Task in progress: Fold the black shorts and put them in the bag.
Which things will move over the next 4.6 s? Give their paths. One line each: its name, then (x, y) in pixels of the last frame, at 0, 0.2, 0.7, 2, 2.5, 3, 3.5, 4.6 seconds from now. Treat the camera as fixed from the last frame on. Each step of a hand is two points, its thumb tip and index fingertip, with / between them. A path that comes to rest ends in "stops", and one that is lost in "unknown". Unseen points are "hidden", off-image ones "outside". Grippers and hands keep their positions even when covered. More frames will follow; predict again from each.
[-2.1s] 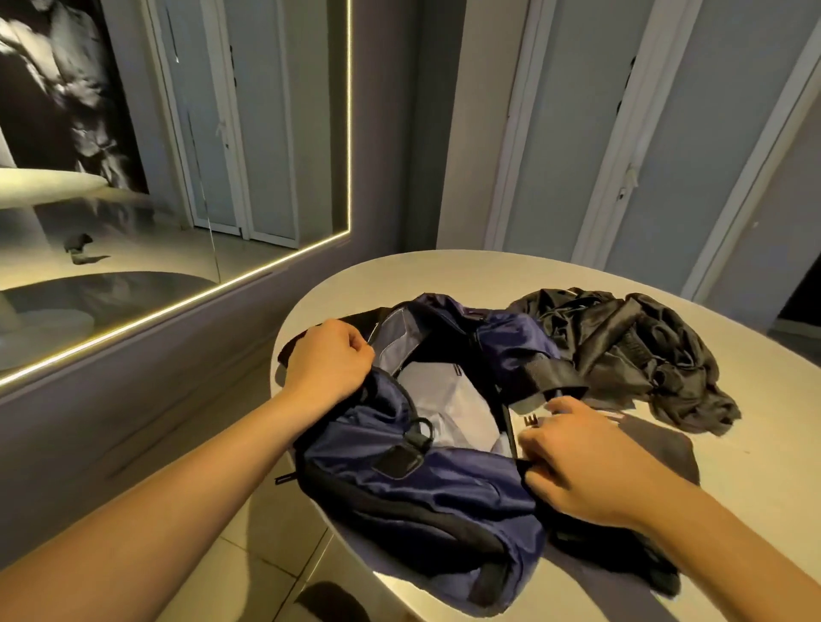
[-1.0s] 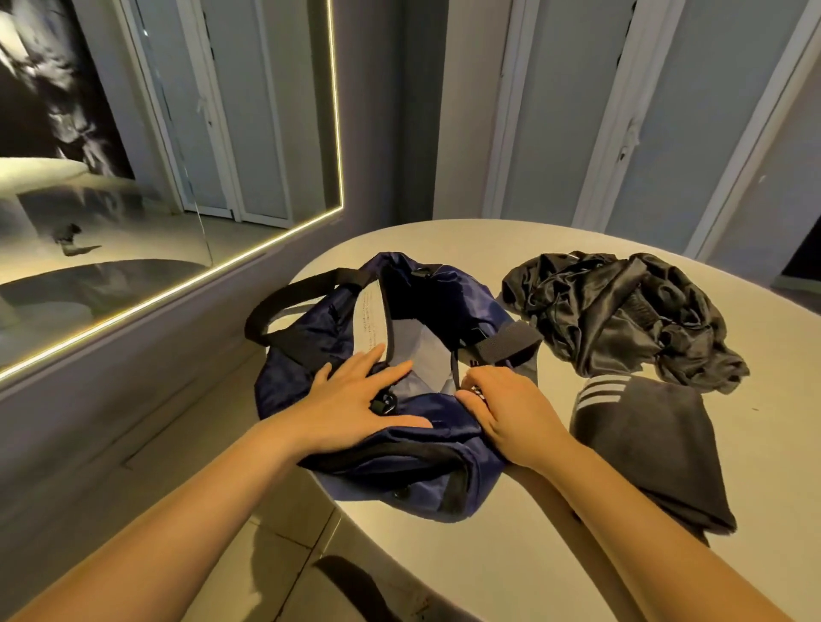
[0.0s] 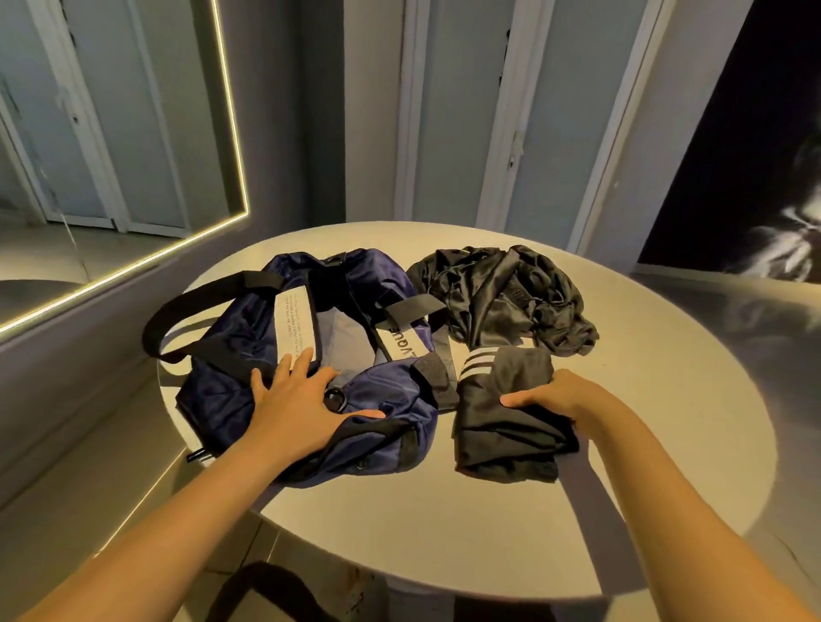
navy blue duffel bag: (314, 365) (313, 366) (313, 365) (320, 382) (320, 388) (322, 388) (327, 374) (321, 371)
folded black shorts with white stripes: (513, 413) (508, 408) (521, 405) (374, 270) (354, 295) (357, 301) (336, 314) (308, 306)
left hand: (373, 406)/(342, 372) (374, 404)/(342, 372) (375, 404)/(342, 369) (316, 316)/(298, 323) (321, 347)/(280, 356) (292, 342)/(269, 348) (293, 312)/(279, 329) (277, 286)/(281, 286)
right hand: (494, 399)/(524, 388) (490, 398)/(523, 390) (515, 395)/(521, 387) (390, 233)/(393, 226) (362, 281)/(374, 262) (369, 288)/(382, 276) (327, 313)/(354, 317) (340, 343)/(344, 338)

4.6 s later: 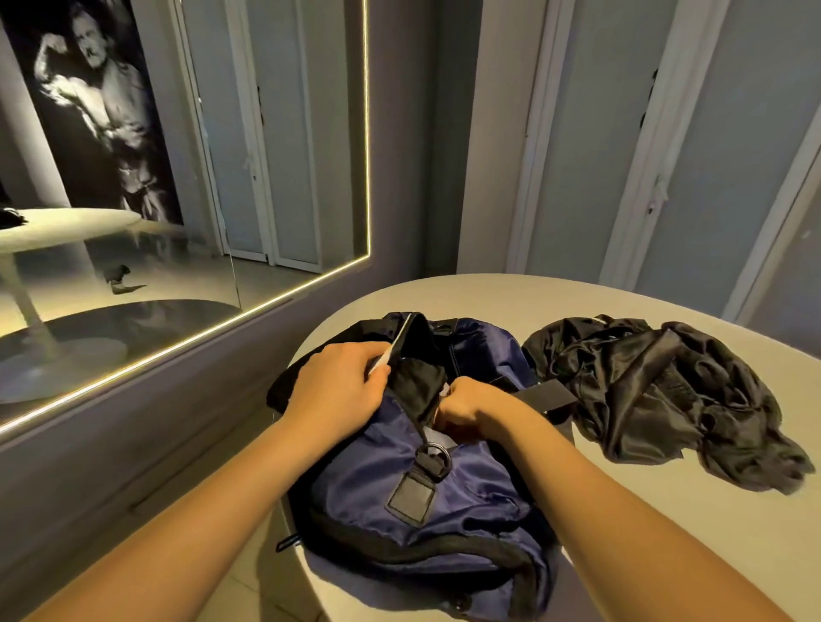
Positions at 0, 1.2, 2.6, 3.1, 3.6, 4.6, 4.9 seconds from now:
folded black shorts with white stripes: (417, 385) (404, 409) (405, 411) (403, 424) hidden hidden hidden
left hand: (388, 359)/(392, 357) (447, 500)/(362, 385) (337, 414)/(327, 385) (378, 401)/(400, 370) (440, 403)/(447, 346) (416, 407)/(412, 425) (429, 394)/(435, 384)
right hand: (445, 421)/(450, 418) (393, 399)/(392, 382) (412, 411)/(397, 401) (412, 429)/(409, 403) (490, 356)/(481, 339) (476, 422)/(470, 404) (504, 433)/(506, 404)

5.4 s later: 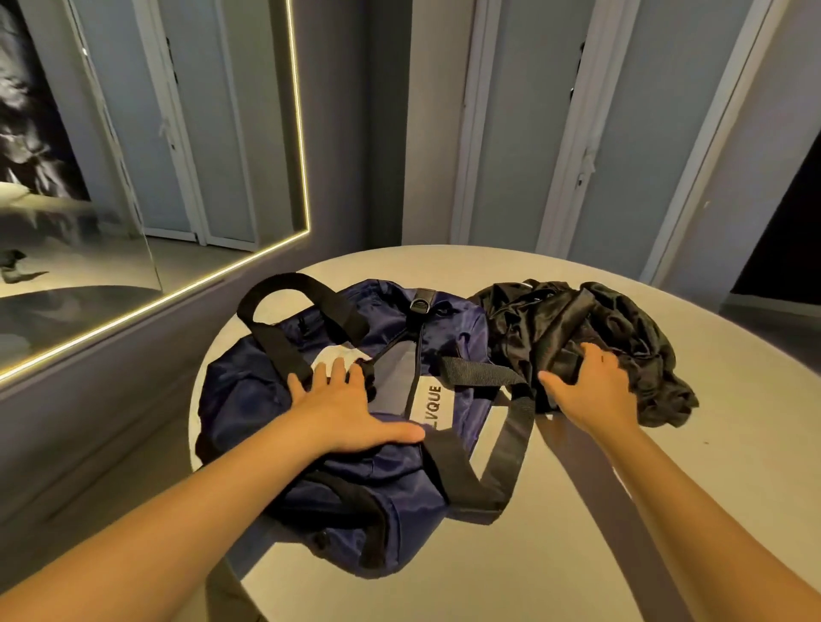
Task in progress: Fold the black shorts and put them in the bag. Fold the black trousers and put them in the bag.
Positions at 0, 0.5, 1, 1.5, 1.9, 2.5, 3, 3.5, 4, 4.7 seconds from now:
navy blue duffel bag: (353, 413) (350, 359) (354, 347) (361, 358) stops
large black garment with white stripes: (577, 340) (571, 342) (580, 373) (601, 376) (626, 396) (590, 233) (615, 186) (416, 472) (413, 491) (497, 490)
left hand: (422, 430)/(357, 360) (407, 379)/(353, 325) (418, 348)/(364, 314) (576, 437)/(557, 357) (569, 402)/(564, 412) (541, 99)/(549, 112) outside (446, 277)/(455, 281) (452, 430)/(422, 431) (389, 320)/(396, 330)
right hand: (542, 373)/(576, 355) (635, 391)/(632, 402) (657, 374)/(658, 379) (653, 393)/(662, 373) (707, 424)/(720, 419) (727, 69)/(736, 53) outside (593, 429)/(593, 444) (509, 446)/(522, 460) (689, 392)/(676, 394)

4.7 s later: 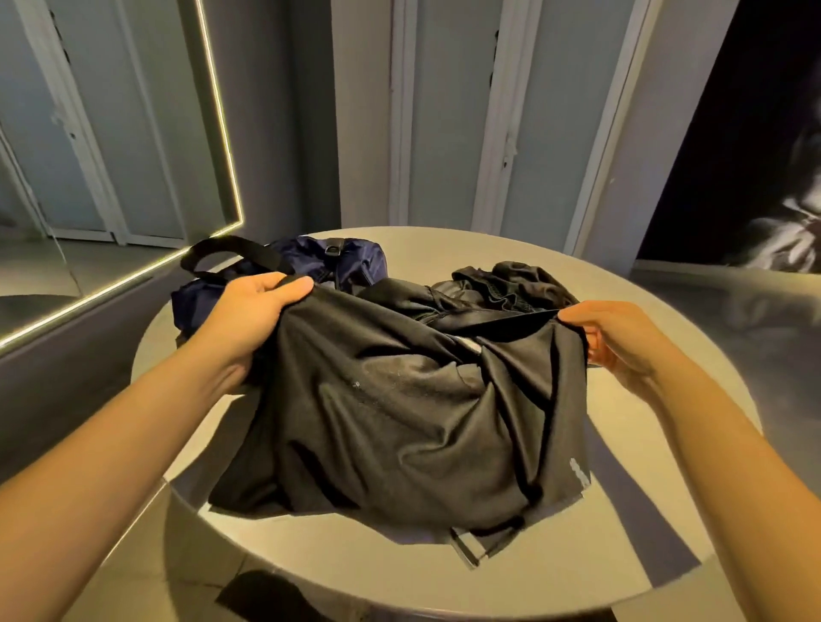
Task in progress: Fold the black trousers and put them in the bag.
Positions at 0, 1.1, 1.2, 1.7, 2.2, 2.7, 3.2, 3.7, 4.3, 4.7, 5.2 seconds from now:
large black garment with white stripes: (417, 410) (432, 434) (452, 418) (401, 472) (404, 481) (415, 473) (426, 488) (426, 506) (425, 446) (425, 483) (433, 452)
left hand: (314, 278)/(322, 288) (489, 463)/(472, 461) (451, 381)/(444, 399) (379, 485)/(363, 487) (428, 392)/(421, 385) (314, 382)/(316, 387) (456, 418)/(455, 410) (476, 413)/(453, 418) (420, 287)/(413, 319) (484, 416)/(477, 381) (394, 264)/(403, 260)
right hand: (556, 317)/(550, 321) (562, 401)/(582, 423) (592, 367)/(581, 377) (593, 397)/(596, 413) (508, 379)/(515, 391) (615, 381)/(611, 386) (539, 388)/(545, 398) (574, 357)/(566, 364) (615, 328)/(606, 322) (597, 360)/(591, 359) (630, 371)/(616, 358)

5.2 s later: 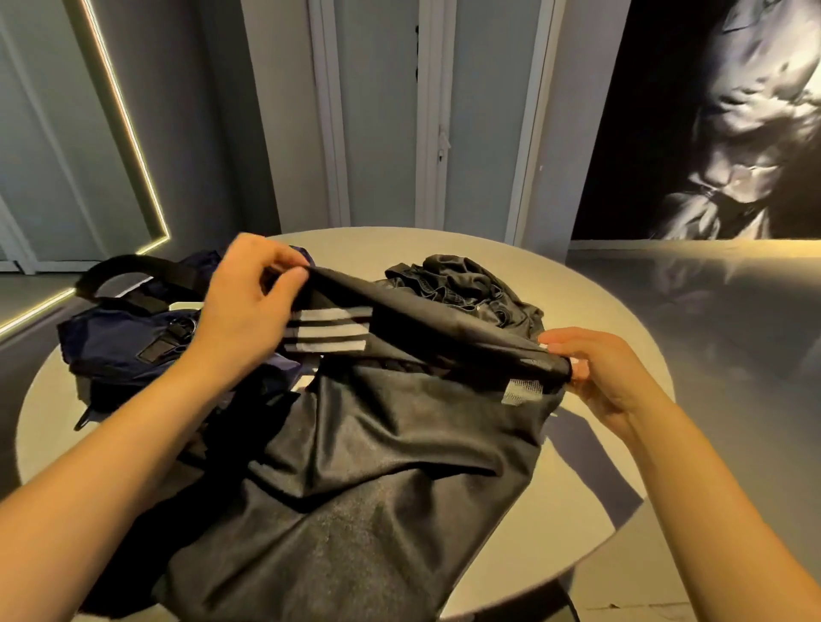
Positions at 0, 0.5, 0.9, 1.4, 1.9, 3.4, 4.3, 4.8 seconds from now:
large black garment with white stripes: (359, 462) (360, 445) (377, 415) (391, 470) (356, 489) (257, 371) (317, 474) (380, 396)
left hand: (299, 270)/(308, 266) (335, 214)/(348, 217) (412, 178)/(399, 202) (422, 300)/(416, 310) (272, 386)/(264, 361) (57, 27)/(40, 65) (328, 214)/(303, 229) (296, 200)/(317, 219)
right hand: (549, 351)/(536, 341) (516, 337)/(515, 338) (502, 302)/(493, 321) (601, 356)/(603, 364) (455, 401)/(450, 384) (570, 7)/(579, 45) (508, 48)/(486, 33) (561, 62)/(546, 55)

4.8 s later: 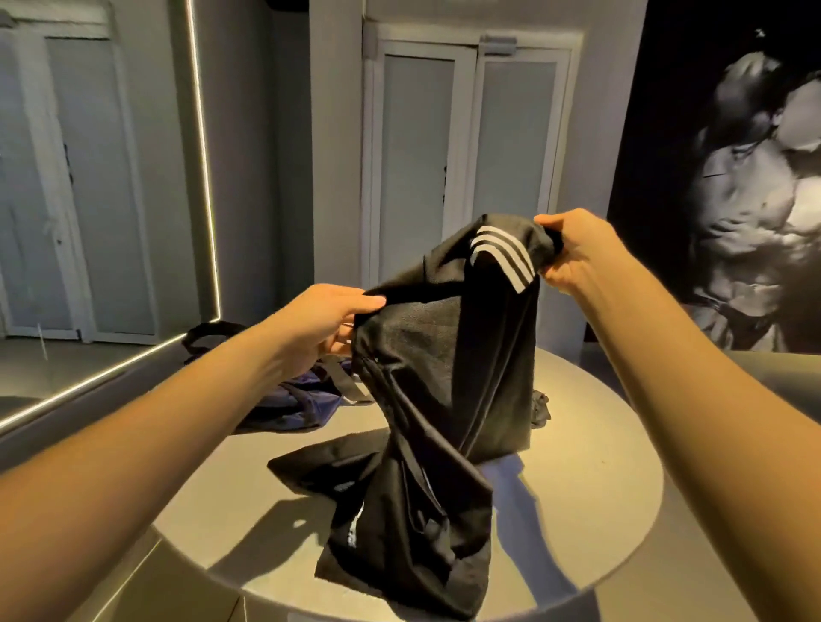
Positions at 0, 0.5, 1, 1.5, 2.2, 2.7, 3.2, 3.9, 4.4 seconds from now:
large black garment with white stripes: (430, 410) (413, 365) (390, 460) (441, 453) (447, 493) (449, 419) (415, 375) outside outside
left hand: (383, 302)/(391, 313) (349, 198)/(326, 233) (436, 265)/(410, 293) (357, 442)/(360, 454) (379, 431)/(384, 391) (300, 196)/(322, 195) outside (546, 392)/(494, 395) (391, 284)/(398, 336)
right hand: (535, 235)/(528, 228) (558, 234)/(539, 228) (428, 303)/(427, 317) (514, 296)/(519, 309) (441, 373)/(437, 381) (465, 222)/(472, 257) outside (530, 24)/(521, 55) (611, 167)/(598, 167)

